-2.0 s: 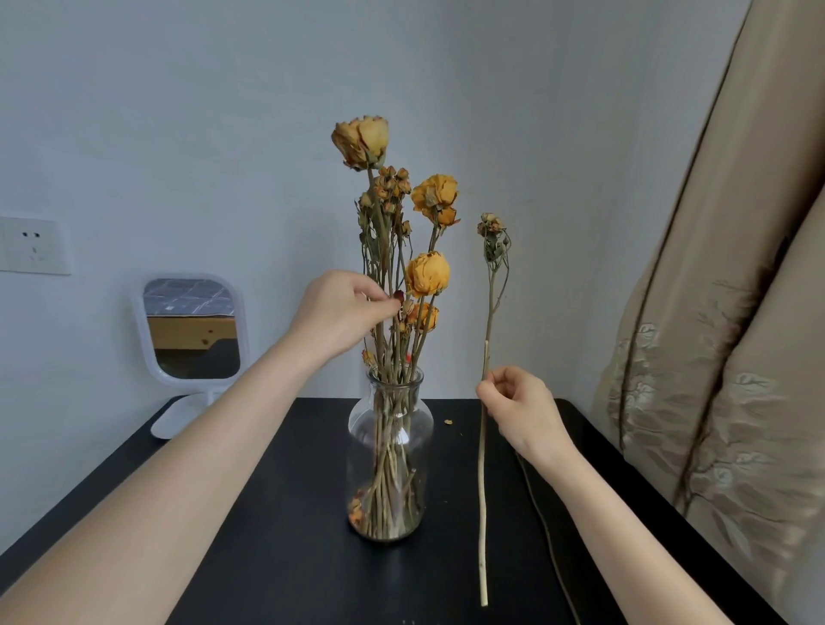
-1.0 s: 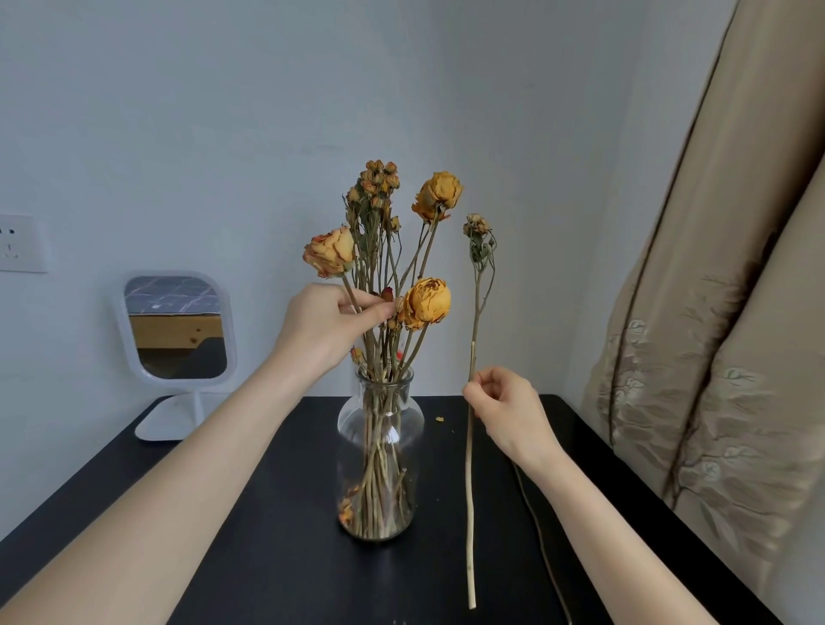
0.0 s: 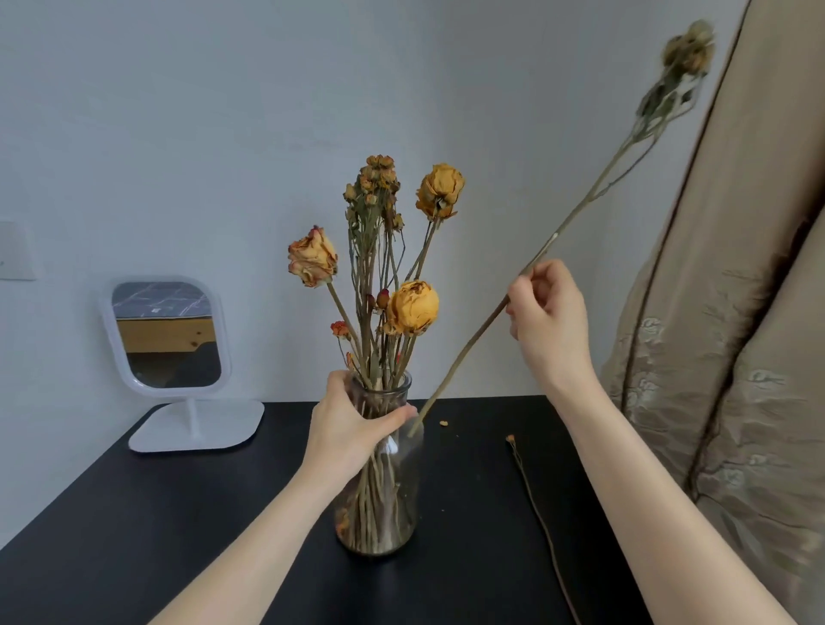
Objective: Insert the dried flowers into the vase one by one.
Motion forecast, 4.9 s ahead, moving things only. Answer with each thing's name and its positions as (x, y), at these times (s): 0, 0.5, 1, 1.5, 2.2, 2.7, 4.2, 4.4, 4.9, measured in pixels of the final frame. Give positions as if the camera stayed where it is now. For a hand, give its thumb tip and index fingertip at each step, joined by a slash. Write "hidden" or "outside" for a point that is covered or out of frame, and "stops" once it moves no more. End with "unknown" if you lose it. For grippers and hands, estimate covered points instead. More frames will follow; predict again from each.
dried multi-bloom rose spray with leaves: (548, 247) (558, 178) (462, 182) (426, 186) (427, 255) (402, 304) (349, 294) stops
thin dried stem with small red bud: (541, 526) (541, 526) (541, 526) (541, 526) (541, 526) (541, 526) (546, 529) (545, 528) (510, 439)
clear glass vase: (379, 470) (364, 462) (362, 460) (360, 458) (359, 458) (359, 457) (373, 451) stops
left hand: (416, 404)/(368, 372) (390, 401)/(367, 372) (386, 408)/(365, 372) (382, 409)/(365, 374) (382, 409)/(364, 371) (383, 408)/(364, 372) (402, 396)/(379, 386) (400, 397)/(376, 376) (395, 393)/(366, 362)
right hand: (515, 278)/(518, 289) (502, 222)/(502, 232) (419, 257)/(418, 265) (386, 274)/(388, 288) (367, 333)/(381, 333) (363, 343)/(378, 347) (516, 493)/(539, 491) (522, 499)/(540, 498) (498, 404)/(497, 415)

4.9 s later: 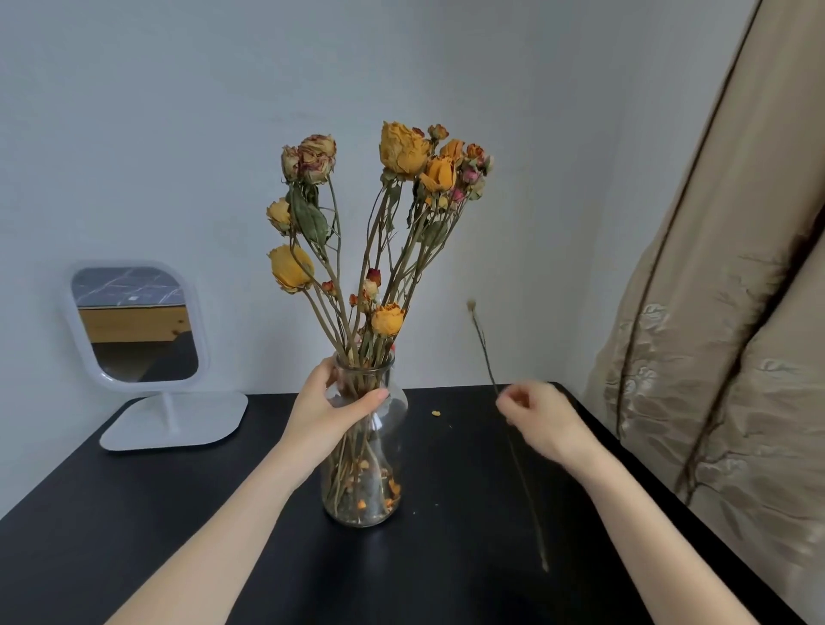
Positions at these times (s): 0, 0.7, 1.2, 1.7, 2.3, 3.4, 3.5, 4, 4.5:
thin dried stem with small red bud: (508, 432) (459, 210) (400, 263) (389, 301) (388, 314) (372, 335) (373, 339) stops
left hand: (387, 385)/(355, 353) (388, 386)/(357, 355) (388, 386)/(358, 354) (388, 386)/(361, 357) (387, 385)/(360, 357) (387, 386)/(356, 356) (387, 386)/(357, 357) (386, 386)/(358, 357) (383, 409)/(344, 361)
right hand: (495, 396)/(494, 406) (444, 235)/(439, 235) (383, 288)/(380, 289) (377, 313)/(379, 322) (370, 302)/(375, 319) (359, 288)/(373, 303) (360, 296)/(370, 308) (363, 296)/(370, 301) (409, 404)/(425, 377)

